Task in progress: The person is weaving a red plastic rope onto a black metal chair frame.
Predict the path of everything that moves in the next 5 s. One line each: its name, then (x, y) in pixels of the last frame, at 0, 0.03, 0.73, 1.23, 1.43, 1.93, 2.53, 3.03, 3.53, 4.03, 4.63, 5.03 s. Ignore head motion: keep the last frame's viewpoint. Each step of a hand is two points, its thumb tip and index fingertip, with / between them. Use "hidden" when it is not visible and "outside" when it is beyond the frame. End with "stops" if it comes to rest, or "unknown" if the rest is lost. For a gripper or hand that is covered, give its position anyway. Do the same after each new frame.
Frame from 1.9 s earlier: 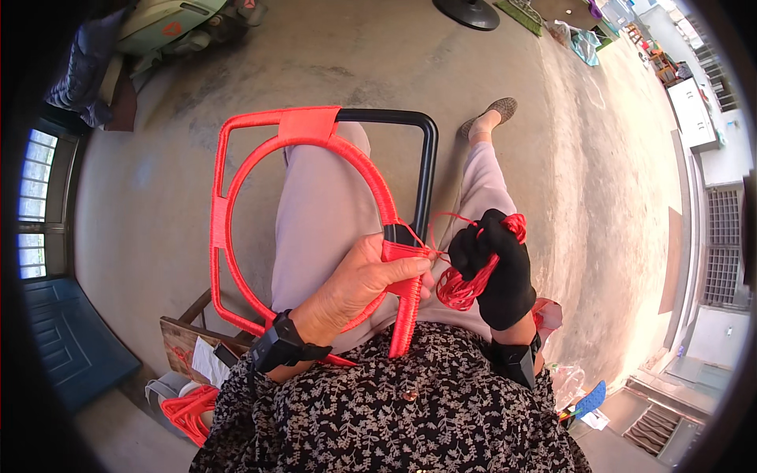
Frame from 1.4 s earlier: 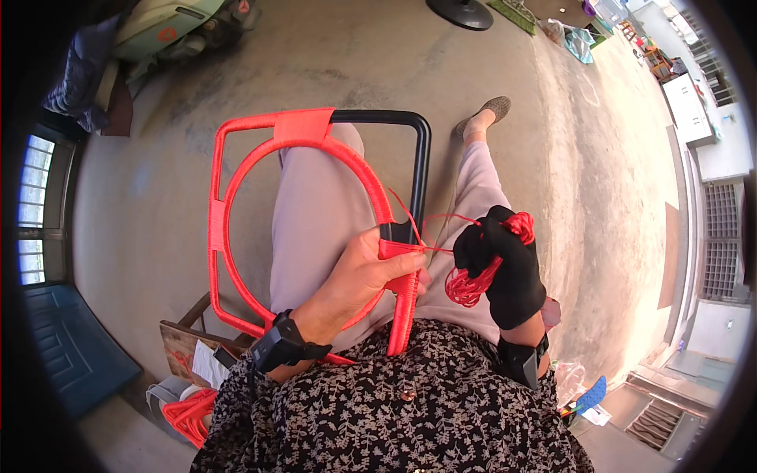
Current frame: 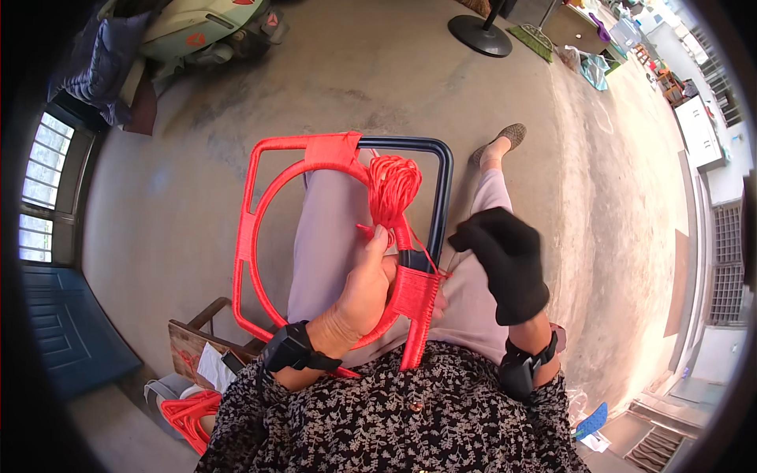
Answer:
bundle of red plastic rope: (392, 194) (395, 195) (399, 223) (506, 229) (459, 218) (556, 323) (473, 283) (488, 320) (491, 312) (494, 324) (596, 317) (556, 301)
left hand: (371, 226)/(428, 253) (375, 225)/(433, 260) (405, 248)/(438, 276) (430, 273)/(441, 280) (432, 273)/(442, 280) (426, 269)/(437, 278) (428, 269)/(439, 276) (430, 269)/(440, 277) (439, 275)/(444, 274) (437, 270)/(439, 275) (431, 264)/(435, 274) (397, 248)/(416, 248)
right hand: (461, 232)/(455, 223) (458, 234)/(451, 228) (438, 233)/(440, 224) (524, 180)/(504, 176) (465, 146)/(441, 150) (559, 306)/(550, 303) (455, 272)/(449, 249) (471, 312)/(471, 288) (499, 294)/(484, 297) (516, 285)/(495, 296) (617, 306)/(610, 295) (424, 319)/(423, 274)

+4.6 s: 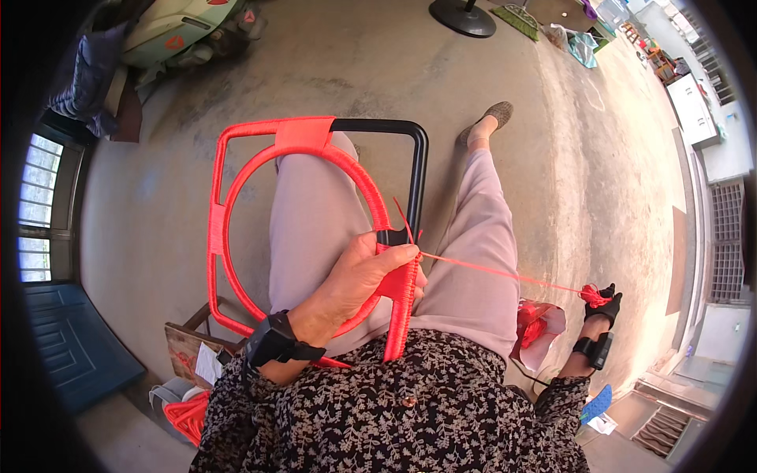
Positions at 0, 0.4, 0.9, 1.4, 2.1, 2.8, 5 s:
bundle of red plastic rope: (594, 296) (550, 281) (375, 224) (512, 256) (472, 276) (515, 278) (482, 245)
left hand: (411, 248)/(417, 258) (376, 234)/(397, 232) (361, 247)/(359, 230) (375, 232)/(378, 225) (410, 257)/(416, 246) (408, 257)/(413, 243) (411, 252)/(420, 259)
right hand: (615, 283)/(608, 273) (411, 306)/(408, 259) (409, 245)/(424, 197) (513, 249)/(515, 240) (474, 255)/(454, 240) (550, 237)/(544, 254) (476, 199)/(458, 199)

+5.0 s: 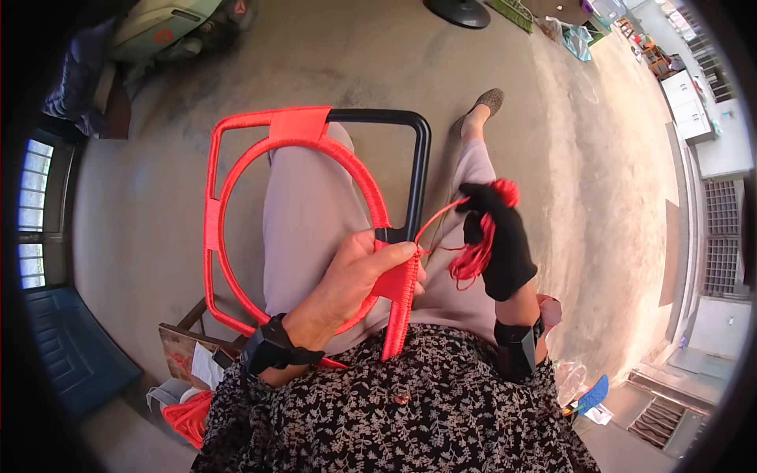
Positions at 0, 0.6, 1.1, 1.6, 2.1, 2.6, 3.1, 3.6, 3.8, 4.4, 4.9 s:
black metal chair frame wrapped in red rope: (311, 228) (314, 226) (307, 229) (306, 231) (307, 232) (302, 222) (313, 218) (337, 220) (329, 223) (336, 212) (319, 218)
bundle of red plastic rope: (481, 236) (440, 252) (454, 255) (443, 257) (440, 258) (477, 282) (461, 289) (447, 298) (404, 266) (453, 248) (503, 260)
left hand: (410, 244)/(419, 251) (412, 242)/(420, 252) (382, 248)/(376, 227) (382, 262)/(371, 239) (379, 258)/(373, 246) (378, 227)/(393, 235) (353, 216)/(357, 218) (379, 201)/(399, 210) (380, 225)/(396, 222) (386, 256)/(368, 216) (378, 226)/(384, 217)
right hand: (476, 190)/(457, 189) (421, 255)/(425, 239) (421, 255)/(430, 230) (414, 263)/(422, 244) (413, 263)/(420, 242) (474, 272)/(460, 261) (463, 280)/(461, 262) (456, 310)/(451, 285) (392, 283)/(388, 243) (426, 255)/(437, 228) (507, 246)/(499, 239)

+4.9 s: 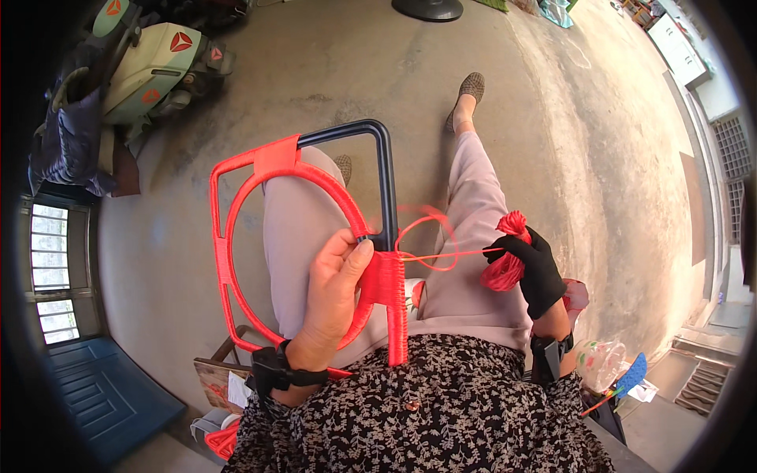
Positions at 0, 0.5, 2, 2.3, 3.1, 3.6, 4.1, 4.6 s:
bundle of red plastic rope: (507, 254) (562, 248) (503, 264) (511, 257) (331, 222) (332, 227) (577, 263) (447, 246)
left hand: (364, 244)/(371, 234) (370, 242)/(388, 239) (393, 261)/(407, 259) (381, 247)/(402, 250) (360, 247)/(374, 234) (376, 251)/(392, 242) (363, 249)/(381, 225) (373, 255)/(383, 228)
right hand: (508, 239)/(500, 232) (576, 232)/(566, 229) (513, 225)/(516, 245) (497, 226)/(494, 228) (403, 258)/(399, 239) (403, 250)/(400, 229) (598, 227)/(576, 219) (417, 227)/(414, 220)

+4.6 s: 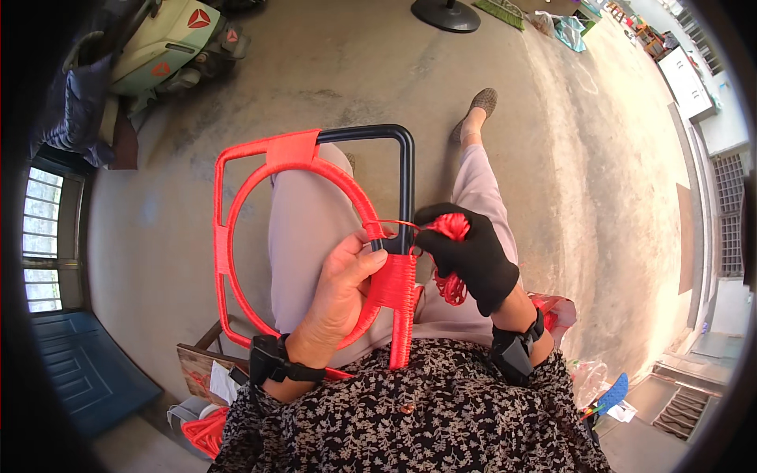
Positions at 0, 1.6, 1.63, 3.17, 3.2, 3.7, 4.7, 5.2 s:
black metal chair frame wrapped in red rope: (313, 246) (313, 248) (312, 249) (325, 223) (325, 223) (334, 226) (349, 225) (348, 227)
bundle of red plastic rope: (450, 254) (488, 297) (485, 297) (496, 261) (496, 261) (496, 261) (496, 261) hidden
small knife: hidden hidden hidden (496, 288) (496, 288) (496, 288) (544, 239) (497, 252)
left hand: (383, 256)/(393, 230) (399, 259)/(412, 251) (405, 263)/(416, 255) (356, 217)/(359, 221) (356, 217)/(359, 221) (364, 221)/(368, 225) (377, 214)/(380, 190) (406, 222)/(411, 209)
right hand: (426, 232)/(423, 226) (508, 275)/(491, 283) (502, 272)/(486, 281) (505, 300)/(512, 289) (508, 301)/(514, 290) (483, 310)/(490, 307) (537, 262)/(530, 258) (521, 256)/(515, 257)

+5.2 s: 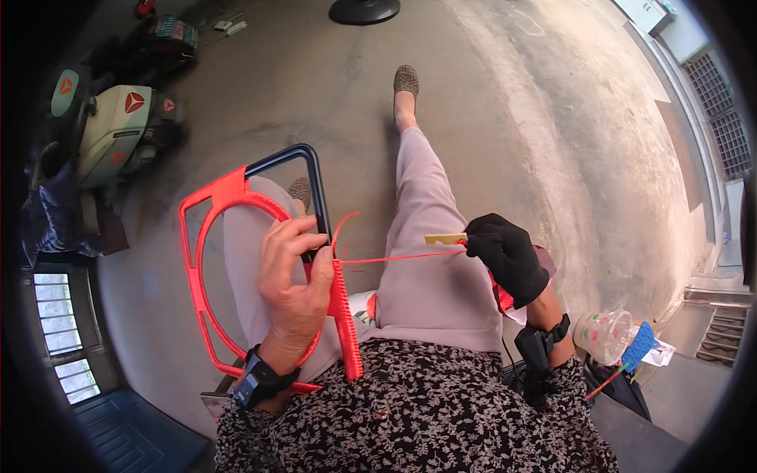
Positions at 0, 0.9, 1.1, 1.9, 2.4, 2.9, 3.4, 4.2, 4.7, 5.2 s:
black metal chair frame wrapped in red rope: (264, 272) (296, 251) (303, 250) (310, 250) (328, 250) (328, 249) (321, 246) (214, 294) (242, 297) (243, 297)
bundle of red plastic rope: hidden hidden hidden hidden hidden hidden hidden (454, 214) (423, 196) (531, 189)
small knife: (455, 239) (464, 245) (439, 242) (431, 265) (409, 273) (404, 268) (512, 211) hidden hidden hidden
left hand: (320, 249)/(317, 236) (373, 245)/(368, 236) (381, 245)/(379, 232) (390, 243)/(390, 239) (404, 245)/(400, 247) (404, 249)/(400, 250) (395, 250)/(386, 218) (206, 288)/(212, 276) (300, 282)/(300, 270) (309, 279)/(315, 265)
right hand: (474, 240)/(470, 241) (463, 248)/(474, 246) (437, 248)/(446, 237) (454, 258)/(447, 261) (427, 272)/(426, 284) (423, 265)/(423, 277) (515, 219)/(513, 217) (473, 223)/(463, 208) (447, 212)/(451, 199) (541, 202)/(528, 193)

